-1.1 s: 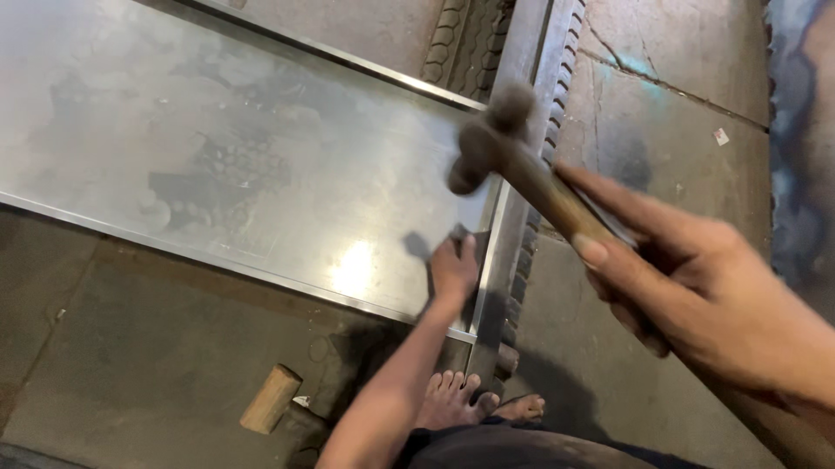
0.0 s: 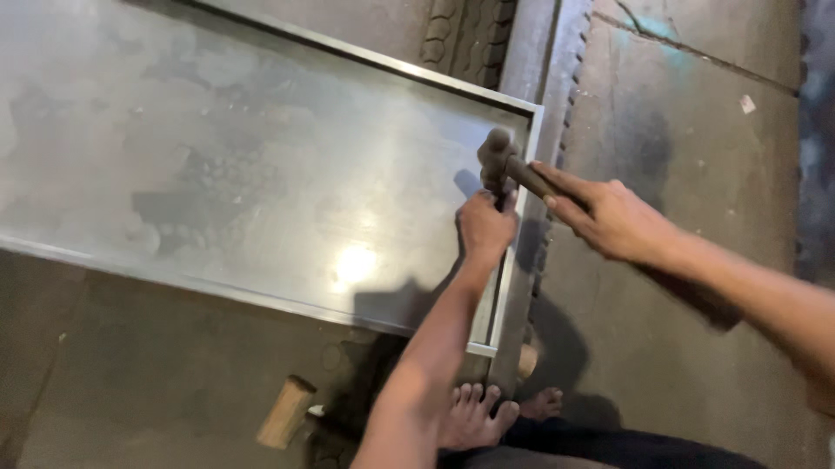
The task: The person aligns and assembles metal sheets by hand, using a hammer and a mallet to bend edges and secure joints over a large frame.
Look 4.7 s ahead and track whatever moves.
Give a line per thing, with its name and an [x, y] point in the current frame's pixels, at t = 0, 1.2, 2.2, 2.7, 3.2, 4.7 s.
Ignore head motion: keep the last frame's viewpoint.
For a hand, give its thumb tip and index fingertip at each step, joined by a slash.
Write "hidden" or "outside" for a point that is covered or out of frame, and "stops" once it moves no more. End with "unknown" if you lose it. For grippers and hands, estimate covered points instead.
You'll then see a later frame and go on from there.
ball-peen hammer with wooden handle: [594, 224] [518, 363] [527, 367] [527, 367] [531, 348] outside
metal sheet panel with folded edges: [248, 169] [248, 169] [247, 197] [342, 140] [324, 162] [451, 196]
small steel chisel bar: [502, 199] [394, 418] [417, 413] [428, 410] hidden hidden
left hand: [510, 202]/[499, 208] [460, 427]/[455, 402] [306, 306]/[229, 250] [479, 32]/outside [445, 114]/[412, 78] [444, 263]/[508, 256]
right hand: [546, 218]/[531, 169] [509, 380]/[504, 341] [557, 245]/[567, 229] [575, 179]/[561, 185] [507, 328]/[518, 345] [609, 375]/[586, 395]

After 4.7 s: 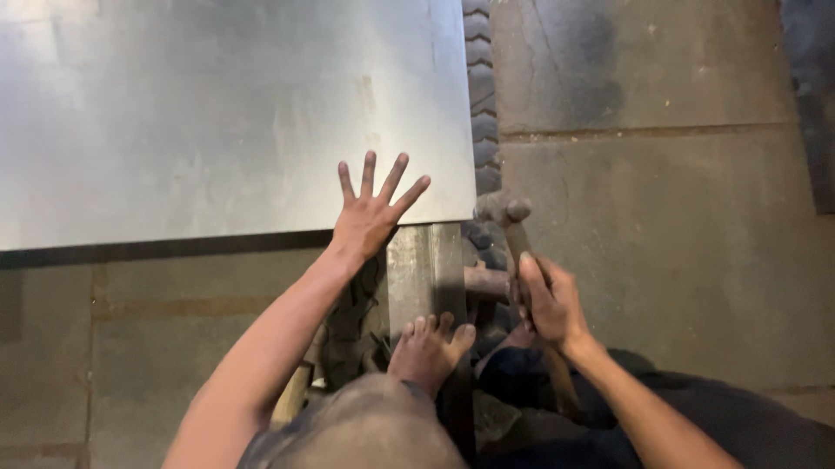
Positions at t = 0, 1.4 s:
ball-peen hammer with wooden handle: [532, 297] [511, 285]
left hand: [368, 200]/[424, 173] [350, 208]/[409, 179]
right hand: [527, 254]/[516, 281] [501, 259]/[500, 284]

